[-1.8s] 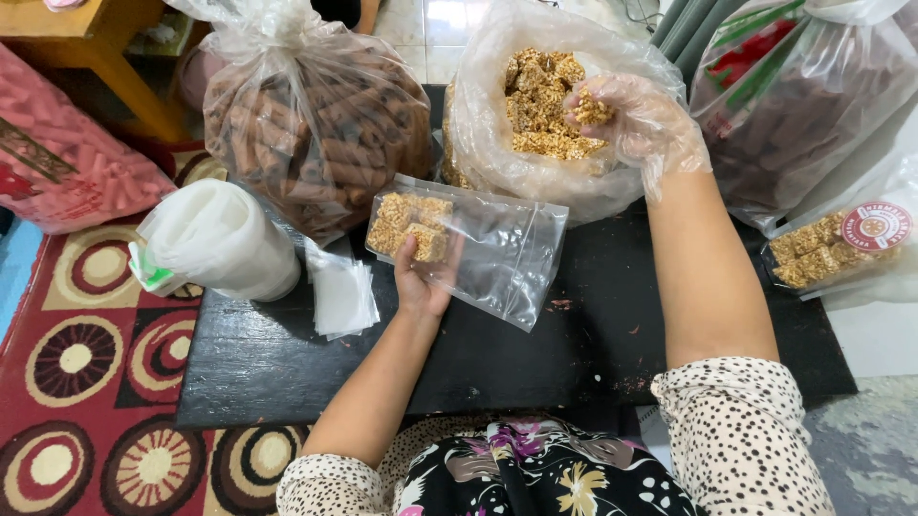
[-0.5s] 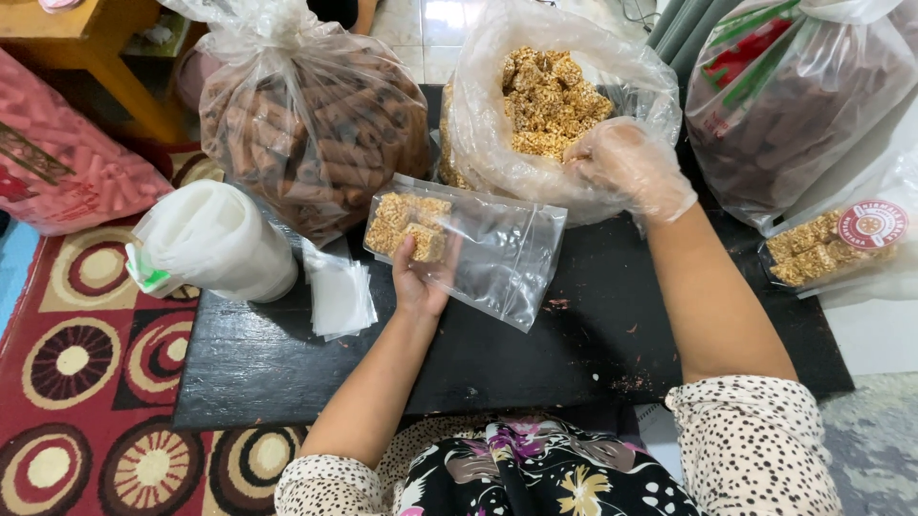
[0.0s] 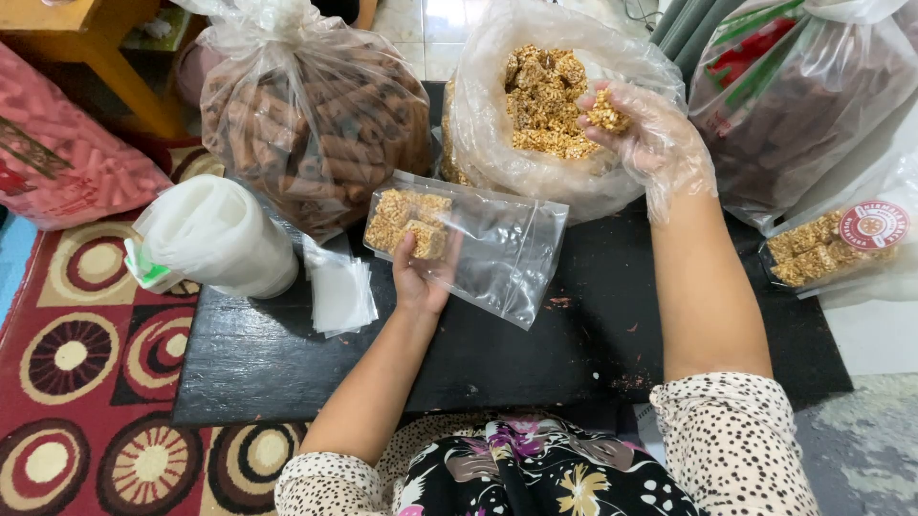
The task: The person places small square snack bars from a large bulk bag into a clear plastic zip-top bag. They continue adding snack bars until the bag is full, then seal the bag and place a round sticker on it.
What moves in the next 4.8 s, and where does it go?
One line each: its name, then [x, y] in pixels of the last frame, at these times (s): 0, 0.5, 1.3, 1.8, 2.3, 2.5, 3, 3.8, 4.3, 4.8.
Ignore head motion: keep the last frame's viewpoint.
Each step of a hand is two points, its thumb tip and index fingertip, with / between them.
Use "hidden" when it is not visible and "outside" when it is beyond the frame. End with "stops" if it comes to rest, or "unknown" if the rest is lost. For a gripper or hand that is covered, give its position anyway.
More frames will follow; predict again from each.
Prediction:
right hand: [606, 91]/[597, 91] [634, 75]/[600, 95] [608, 105]/[599, 91] [624, 77]/[600, 80] [624, 67]/[607, 80] [596, 79]/[591, 86] [604, 64]/[599, 84] [597, 85]/[591, 87] [595, 80]/[587, 96] [610, 58]/[605, 106]

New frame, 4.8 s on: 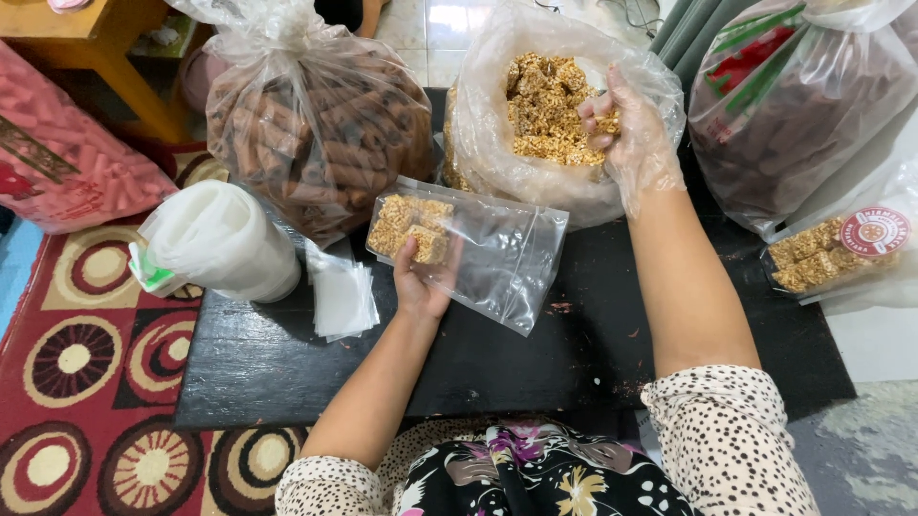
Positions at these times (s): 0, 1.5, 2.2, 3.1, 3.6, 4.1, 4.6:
clear zip-top bag: [468, 251] [467, 250] [468, 249] [489, 254] stops
square sesame snack bar: [607, 123] [616, 107] [568, 275] [492, 239] [488, 232] [481, 227] [465, 219]
left hand: [415, 239]/[415, 247] [413, 239]/[414, 247] [412, 239]/[427, 230] [446, 251]/[455, 236] [457, 249]/[464, 232] [458, 255]/[461, 237] [449, 241]/[455, 233]
right hand: [613, 64]/[608, 111] [622, 100]/[608, 91] [567, 272]/[556, 257] [495, 232]/[497, 219] [495, 235]/[495, 219] [487, 234]/[490, 214] [482, 226]/[477, 215]

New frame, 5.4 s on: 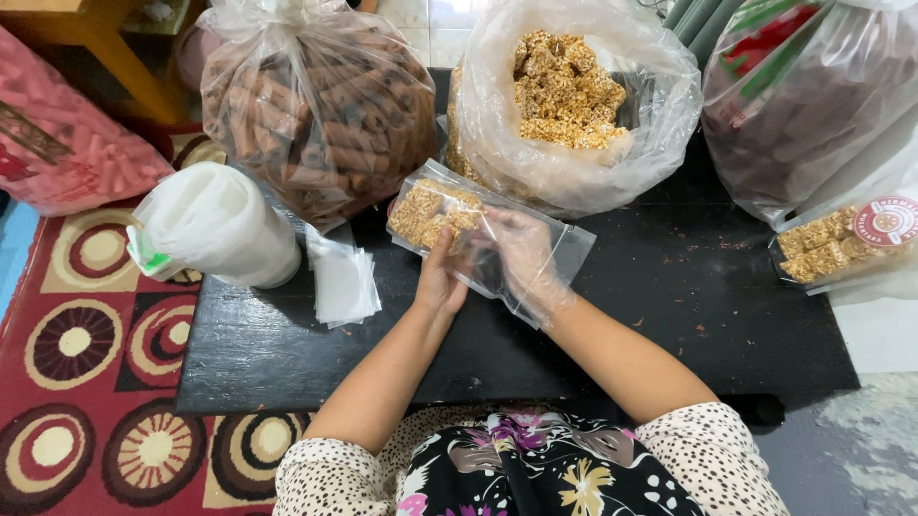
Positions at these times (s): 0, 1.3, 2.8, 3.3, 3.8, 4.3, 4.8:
clear zip-top bag: [489, 241] [469, 238] [466, 231] stops
square sesame snack bar: [462, 204] [437, 204] stops
left hand: [453, 228]/[457, 223] [408, 224]/[443, 220] [399, 224]/[443, 222] stops
right hand: [477, 216]/[483, 206] [492, 250]/[492, 251] [595, 151]/[574, 129] [587, 144]/[571, 89] [586, 120]/[572, 112] [591, 109]/[586, 79] [611, 143]/[578, 115]

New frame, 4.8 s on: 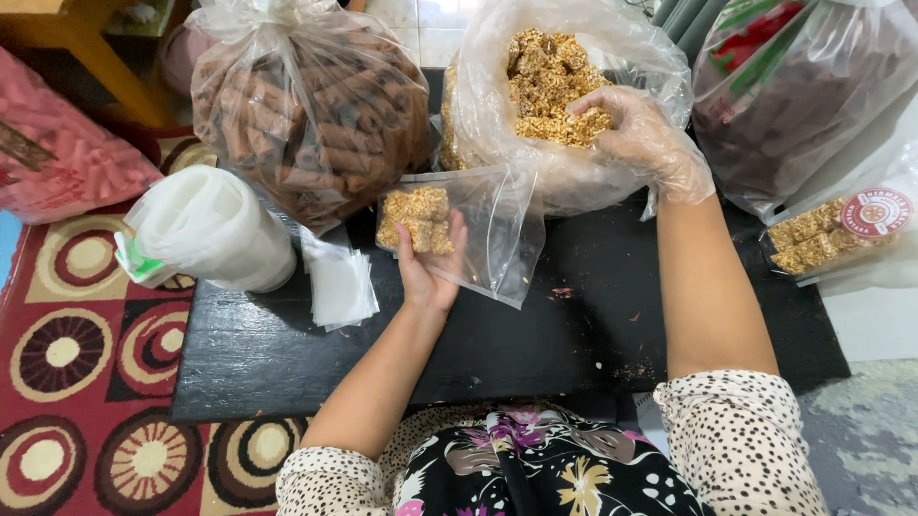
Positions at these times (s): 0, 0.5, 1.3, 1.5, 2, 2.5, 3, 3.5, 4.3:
square sesame snack bar: [590, 122] [615, 118] [501, 259] [475, 254] [459, 245] stops
square sesame snack bar: hidden hidden hidden hidden hidden hidden hidden [587, 80] [629, 152]
left hand: [397, 225]/[442, 222] [399, 227]/[437, 226] [422, 226]/[445, 223] [423, 221]/[444, 216] [420, 225]/[444, 217] [416, 225]/[437, 215] stops
right hand: [608, 141]/[575, 113] [626, 124]/[619, 97] [500, 271]/[494, 240] [474, 267]/[480, 230] [456, 267]/[465, 224] [503, 270]/[496, 243] [601, 98]/[598, 84] [581, 88]/[594, 62] [642, 165]/[621, 128]

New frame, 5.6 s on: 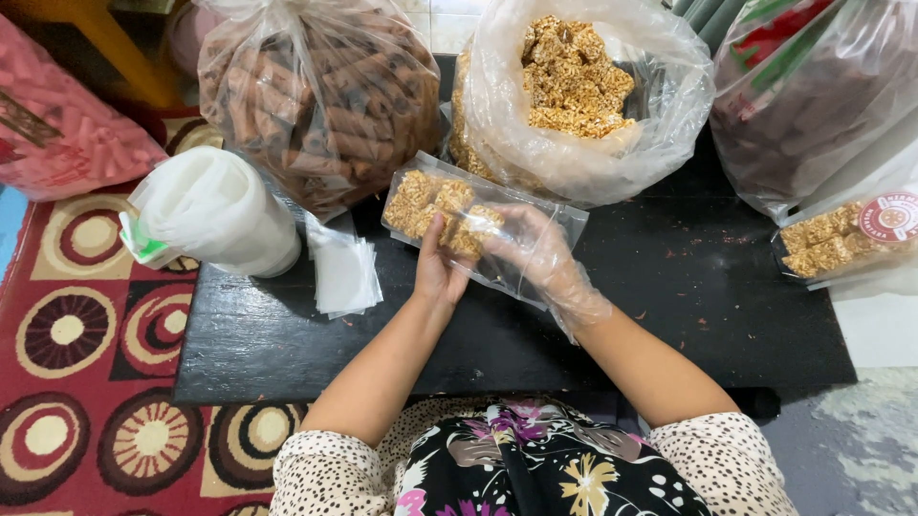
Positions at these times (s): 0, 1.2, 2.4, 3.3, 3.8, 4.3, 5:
square sesame snack bar: hidden hidden hidden [534, 72] [596, 87] [608, 83] [541, 242]
left hand: [441, 213]/[457, 207] [467, 229]/[477, 222] [441, 219]/[467, 216] [442, 222]/[457, 215] [441, 222]/[460, 214] [440, 221]/[458, 214] [444, 218]/[469, 216]
right hand: [475, 248]/[490, 206] [480, 257]/[476, 218] [593, 192]/[580, 178] [527, 92]/[530, 58] [583, 109]/[600, 41] [604, 108]/[612, 61] [533, 263]/[538, 231]

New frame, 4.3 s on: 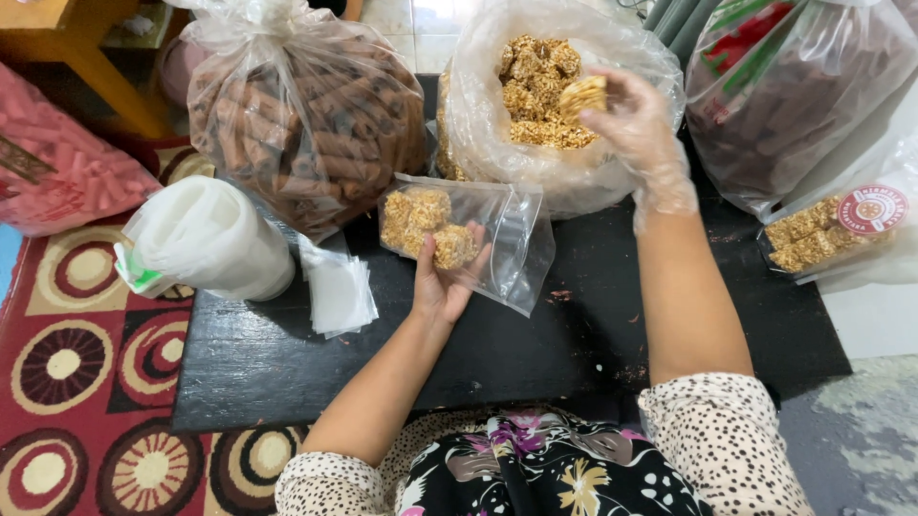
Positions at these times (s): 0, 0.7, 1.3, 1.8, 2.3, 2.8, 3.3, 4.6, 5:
square sesame snack bar: [430, 209] [431, 210] [444, 213] [449, 213] [442, 212] [448, 211] [444, 211] [425, 209] [425, 208]
square sesame snack bar: [584, 97] [528, 253] [502, 232] [494, 220] [475, 214] [479, 214] [472, 216] [458, 212] [458, 210]
left hand: [430, 237]/[448, 229] [435, 234]/[459, 231] [450, 238]/[460, 239] [457, 241]/[471, 237] [458, 239]/[464, 232] [463, 241]/[468, 233] [456, 238]/[456, 233] [438, 240]/[436, 251] [438, 239]/[436, 250]
right hand: [582, 121]/[586, 76] [522, 274]/[525, 242] [512, 256]/[489, 252] [490, 246]/[486, 230] [490, 246]/[473, 219] [493, 251]/[470, 228] [503, 250]/[468, 230] [566, 107]/[565, 99] [497, 100]/[501, 76]

